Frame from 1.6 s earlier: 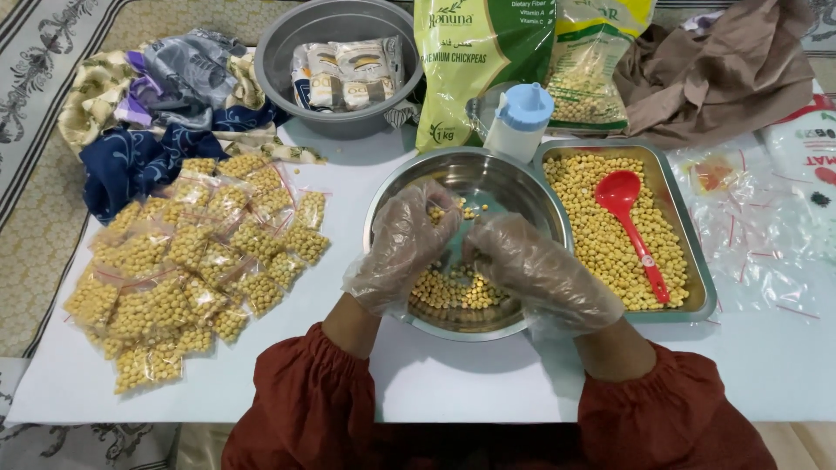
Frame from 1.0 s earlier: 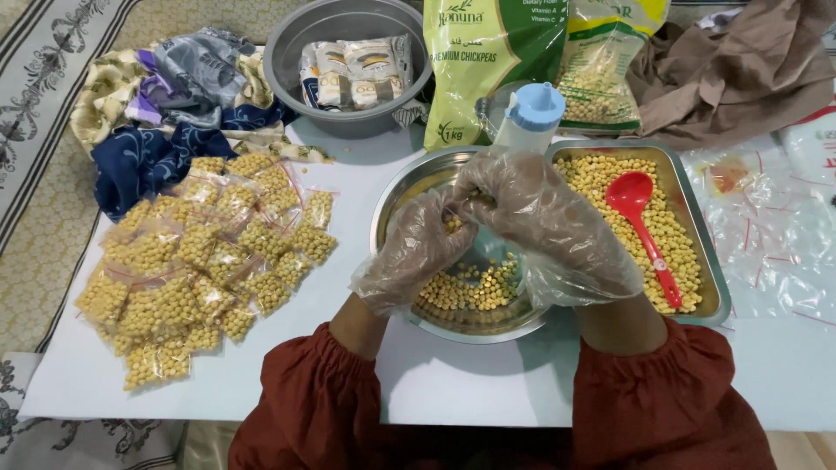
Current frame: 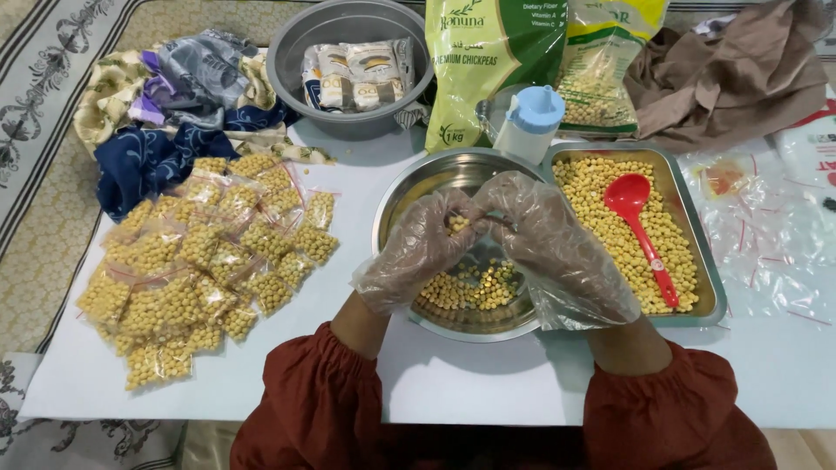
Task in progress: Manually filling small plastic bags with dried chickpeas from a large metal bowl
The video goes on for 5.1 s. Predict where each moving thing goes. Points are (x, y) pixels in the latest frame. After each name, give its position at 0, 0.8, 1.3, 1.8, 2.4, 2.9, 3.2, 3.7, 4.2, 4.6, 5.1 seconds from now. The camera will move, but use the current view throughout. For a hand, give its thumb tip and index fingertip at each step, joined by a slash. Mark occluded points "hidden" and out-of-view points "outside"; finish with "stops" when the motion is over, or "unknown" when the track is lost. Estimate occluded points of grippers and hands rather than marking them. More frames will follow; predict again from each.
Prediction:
small clear zip bag of chickpeas: (457, 225) (474, 227) (467, 223) (471, 230) (470, 231) (467, 231) stops
left hand: (490, 219)/(480, 204) (509, 233)/(508, 208) (497, 236)/(497, 210) (470, 207)/(472, 205) (468, 208)/(472, 211) (466, 212)/(473, 211) (467, 203)/(466, 209) (466, 208)/(471, 205) stops
right hand: (477, 219)/(467, 212) (478, 195)/(468, 185) (475, 201)/(468, 189) (480, 203)/(471, 201) (471, 205)/(469, 210) (470, 210)/(469, 206) (493, 233)/(487, 198) (473, 212)/(468, 207) (473, 211)/(468, 205) (480, 211)/(476, 208) (478, 214)/(472, 212)

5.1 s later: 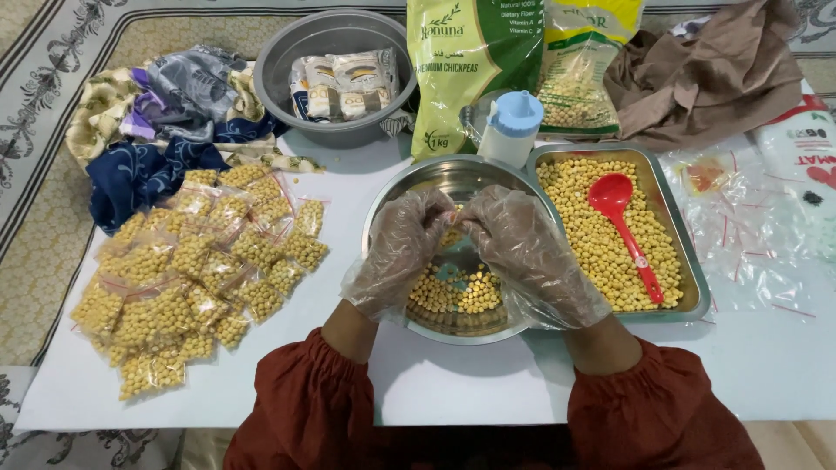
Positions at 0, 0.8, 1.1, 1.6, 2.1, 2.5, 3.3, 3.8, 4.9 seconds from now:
small clear zip bag of chickpeas: (452, 230) (450, 224) (450, 223) (450, 224) (456, 229) (462, 216) (204, 196) (210, 217) hidden
left hand: (458, 213)/(460, 209) (454, 209)/(456, 205) (458, 206)/(461, 204) (456, 208)/(458, 203) (465, 219)/(467, 209) (474, 225)/(464, 200) (212, 211)/(176, 184) (233, 258)/(224, 233) (718, 200)/(727, 195)
right hand: (464, 217)/(458, 215) (462, 219)/(457, 217) (461, 218)/(455, 214) (462, 217)/(456, 214) (466, 213)/(459, 213) (470, 215)/(464, 210) (220, 188)/(218, 192) (230, 207)/(222, 212) (804, 200)/(799, 187)

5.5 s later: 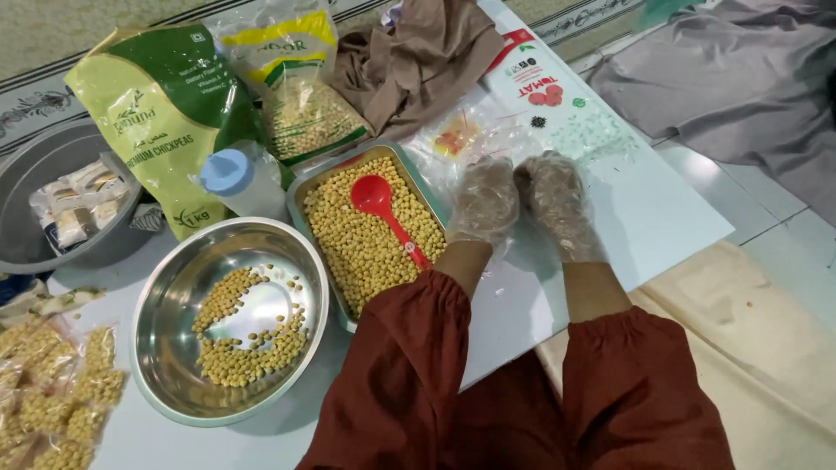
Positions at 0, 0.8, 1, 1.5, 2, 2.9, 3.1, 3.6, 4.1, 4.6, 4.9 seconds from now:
small clear zip bag of chickpeas: (515, 176) (405, 168) (304, 221) (190, 292) (201, 291) (213, 294) (209, 297) (219, 295) (236, 286) (207, 301) (228, 293)
left hand: (503, 180)/(503, 185) (387, 156)/(393, 156) (290, 210)/(288, 205) (209, 277)/(202, 276) (198, 287)/(193, 290) (213, 285)/(206, 296) (207, 284)/(200, 297) (218, 290)/(216, 294) (220, 289)/(208, 283) (236, 312)/(194, 256) (260, 294)/(244, 271)
right hand: (521, 178)/(517, 171) (418, 167)/(423, 154) (307, 209)/(303, 199) (165, 290)/(147, 287) (210, 269)/(193, 266) (206, 280)/(204, 281) (210, 279)/(206, 279) (221, 268)/(207, 254) (241, 268)/(227, 263) (235, 284)/(219, 260) (213, 294)/(199, 258)

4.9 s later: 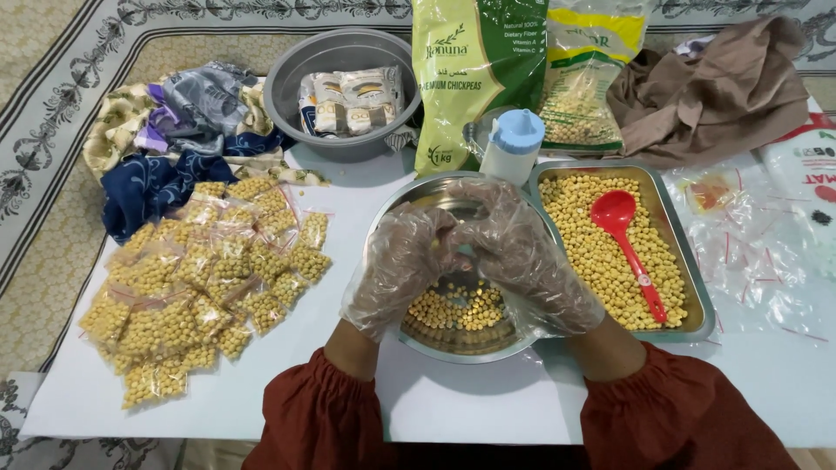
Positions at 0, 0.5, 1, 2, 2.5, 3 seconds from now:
small clear zip bag of chickpeas: (452, 238) (443, 235) (443, 233) (445, 231) (455, 257) (453, 251)
left hand: (468, 251)/(463, 223) (463, 246)/(457, 223) (444, 226)/(428, 224) (459, 231)/(437, 215) (456, 247)/(448, 253) (462, 259)/(450, 248)
right hand: (454, 234)/(458, 195) (457, 231)/(444, 215) (469, 241)/(457, 230) (453, 236)/(447, 239) (478, 297)/(491, 271) (504, 295)/(480, 266)

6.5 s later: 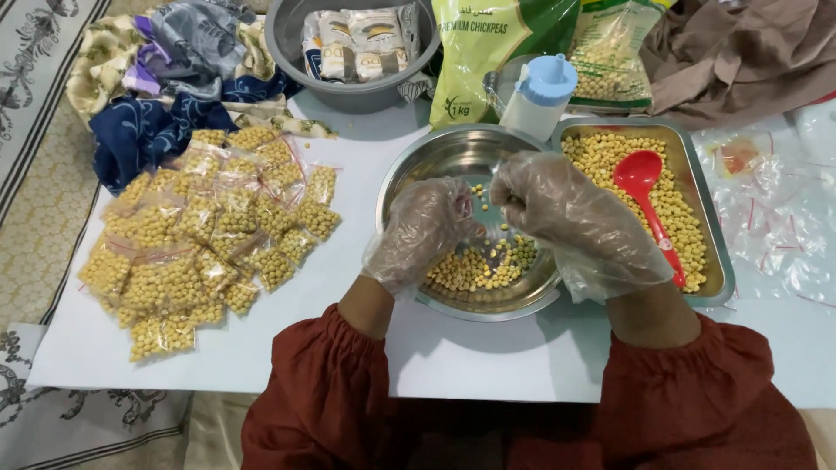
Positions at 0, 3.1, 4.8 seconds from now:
left hand: (476, 223)/(466, 211) (474, 228)/(461, 211) (503, 226)/(486, 204)
right hand: (504, 208)/(502, 210) (514, 204)/(501, 186) (506, 198)/(496, 173)

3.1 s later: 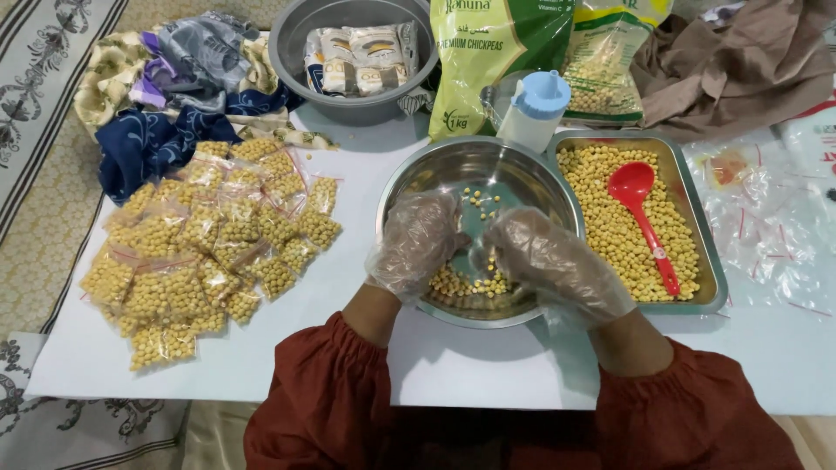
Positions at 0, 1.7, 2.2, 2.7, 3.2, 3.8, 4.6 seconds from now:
small clear zip bag of chickpeas: (458, 222) (459, 215) (471, 201) (477, 212) (482, 210) (477, 193) (466, 198)
left hand: (470, 235)/(457, 219) (498, 233)/(481, 211) (466, 193)/(437, 155) (481, 193)/(483, 191) (476, 189)/(480, 186) (504, 219)/(494, 184) (485, 201)/(482, 184)
right hand: (508, 211)/(496, 194) (501, 206)/(491, 182) (493, 201)/(481, 192) (492, 191)/(483, 187) (498, 190)/(486, 184) (498, 183)/(488, 177) (487, 189)/(482, 176)

